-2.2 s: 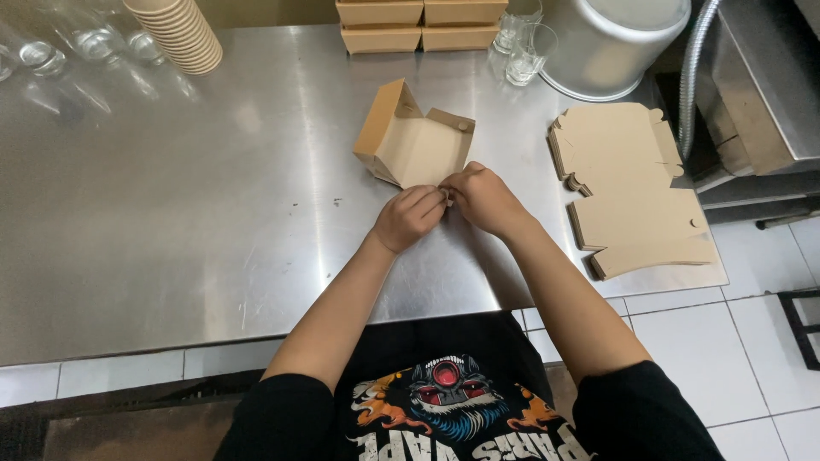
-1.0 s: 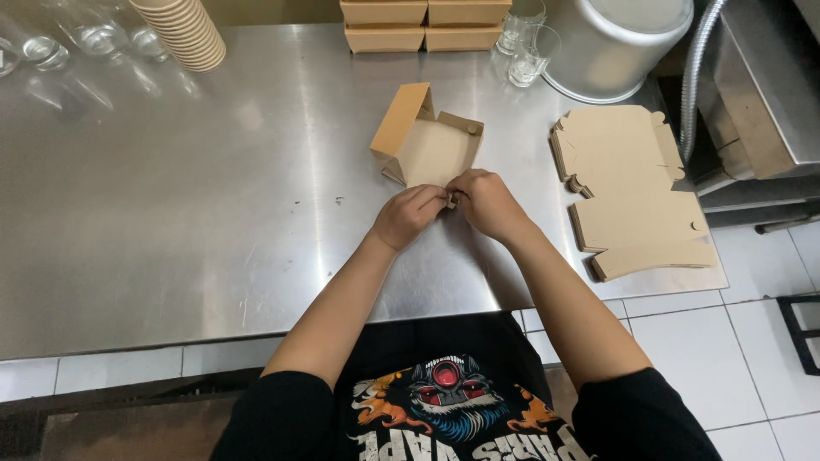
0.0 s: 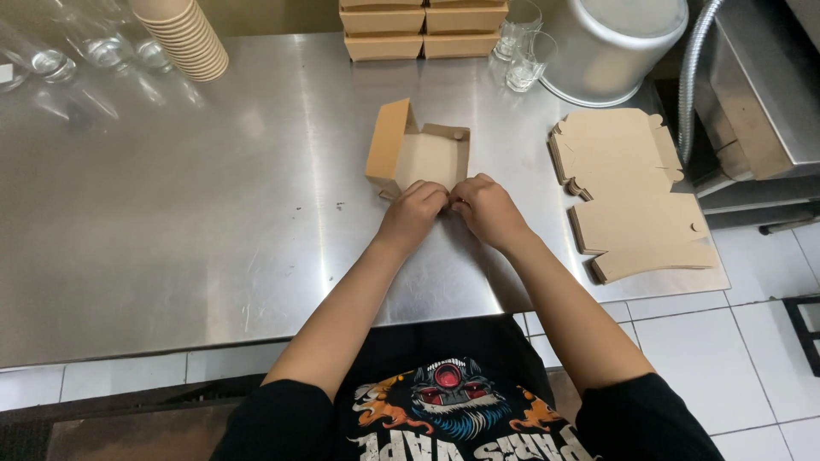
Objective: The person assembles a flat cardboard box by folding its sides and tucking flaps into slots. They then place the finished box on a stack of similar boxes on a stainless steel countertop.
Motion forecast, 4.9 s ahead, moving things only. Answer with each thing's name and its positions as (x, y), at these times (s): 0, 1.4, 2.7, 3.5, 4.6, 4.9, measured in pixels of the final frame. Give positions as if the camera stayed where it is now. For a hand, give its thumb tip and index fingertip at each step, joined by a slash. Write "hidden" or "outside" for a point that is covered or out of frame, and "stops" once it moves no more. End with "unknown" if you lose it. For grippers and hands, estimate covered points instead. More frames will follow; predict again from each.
brown cardboard clamshell box: (419, 155) (437, 190) (452, 167) (466, 175) (467, 180) (490, 156)
left hand: (442, 200)/(440, 206) (472, 269)/(461, 239) (423, 194)/(399, 157) (334, 193)/(401, 170) (454, 217)/(425, 158) (460, 214)/(426, 156)
right hand: (458, 206)/(454, 203) (489, 177)/(489, 181) (491, 163)/(493, 111) (534, 188)/(519, 135) (479, 201)/(511, 134) (514, 158)/(542, 117)

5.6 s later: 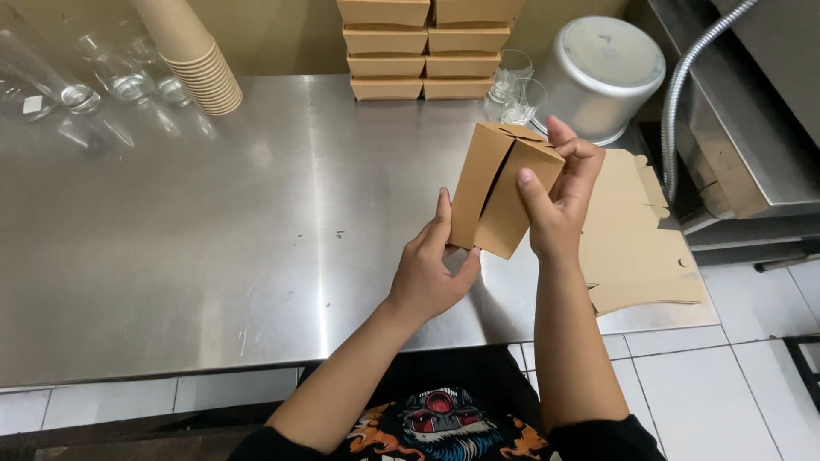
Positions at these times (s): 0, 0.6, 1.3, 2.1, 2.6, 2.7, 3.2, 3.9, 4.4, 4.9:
brown cardboard clamshell box: (502, 188) (499, 185) (442, 206) (454, 247) (458, 231) (451, 225) (454, 219) (483, 219) (487, 230) (496, 239)
left hand: (473, 253)/(443, 193) (471, 251)/(443, 192) (405, 251)/(388, 214) (442, 213)/(437, 196) (432, 215)/(450, 180) (433, 204)/(453, 174) (456, 186)/(473, 175) (499, 218)/(514, 239) (515, 236)/(526, 253) (525, 255)/(534, 254)
right hand: (524, 170)/(558, 153) (532, 162)/(553, 125) (483, 208)/(510, 174) (485, 200)/(473, 177) (499, 193)/(473, 184) (496, 193)/(474, 183) (520, 201)/(541, 207) (573, 239)/(568, 237) (575, 235)/(553, 234) (605, 272)/(590, 267)

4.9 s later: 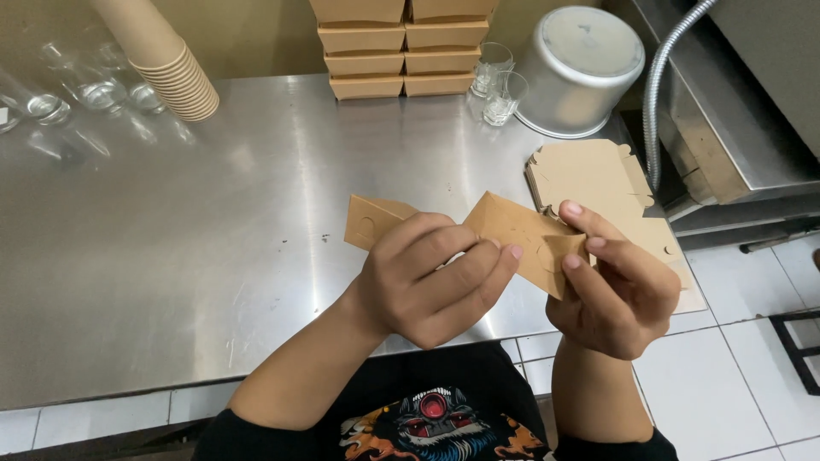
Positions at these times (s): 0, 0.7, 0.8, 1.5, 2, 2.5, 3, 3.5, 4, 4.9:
brown cardboard clamshell box: (477, 239) (473, 239) (473, 236) (472, 234) (475, 246) (466, 241) (485, 220) (473, 218) (468, 224) (486, 232)
left hand: (505, 257)/(514, 255) (514, 250)/(511, 256) (503, 249)/(509, 252) (501, 236)/(507, 248) (505, 250)/(518, 261) (511, 207)/(513, 211) (361, 203)/(364, 181) (425, 231)/(396, 192) (429, 242)/(390, 193) (460, 289)/(446, 215)
right hand: (588, 268)/(573, 264) (585, 258)/(569, 263) (577, 260)/(556, 255) (562, 279)/(565, 220) (572, 313)/(541, 235) (522, 229)/(520, 198) (552, 189)/(541, 180) (539, 205)/(538, 170) (521, 265)/(533, 208) (519, 233)/(534, 180)

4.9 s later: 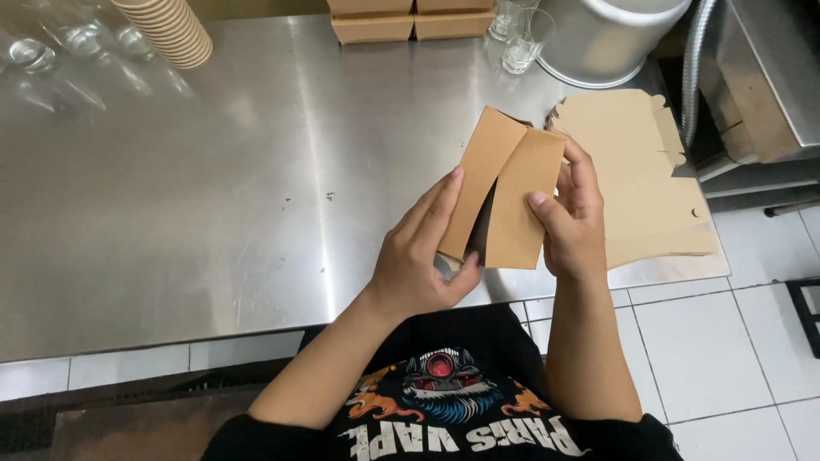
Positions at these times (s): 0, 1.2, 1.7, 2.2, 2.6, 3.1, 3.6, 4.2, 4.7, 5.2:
brown cardboard clamshell box: (504, 192) (492, 176) (504, 182) (511, 173) (531, 144) (552, 141) (501, 153) (468, 113) outside outside
left hand: (473, 253)/(461, 172) (448, 237)/(419, 164) (445, 226)/(428, 158) (482, 240)/(470, 157) (488, 220)/(478, 138) (547, 245)/(520, 146) (495, 241)/(496, 165) (435, 145)/(433, 134) outside outside
right hand: (539, 193)/(560, 133) (548, 161)/(554, 125) (568, 157)/(564, 129) (540, 139)/(541, 107) (574, 102)/(573, 83) (603, 97)/(602, 59) (488, 146)/(524, 99) (479, 129)/(523, 115) outside outside

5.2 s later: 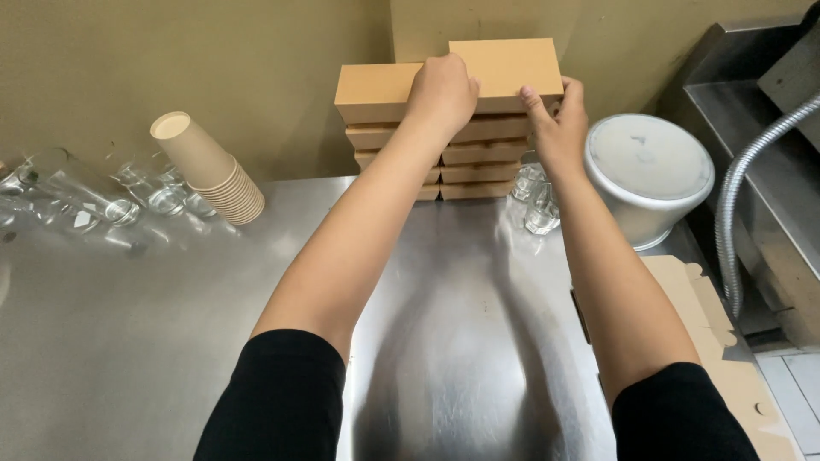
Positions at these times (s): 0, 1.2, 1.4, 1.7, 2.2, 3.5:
brown cardboard clamshell box: (505, 74) (494, 83) (493, 80) (492, 84) (488, 95) (488, 95)
left hand: (468, 80)/(457, 98) (357, 101)/(347, 99) (342, 111)/(329, 89) (356, 116)/(367, 112) (329, 194)/(303, 163) (668, 315)/(637, 248)
right hand: (526, 88)/(546, 85) (515, 100)/(530, 94) (523, 102)/(552, 89) (516, 108)/(523, 94) (634, 153)/(641, 125) (723, 412)/(780, 420)

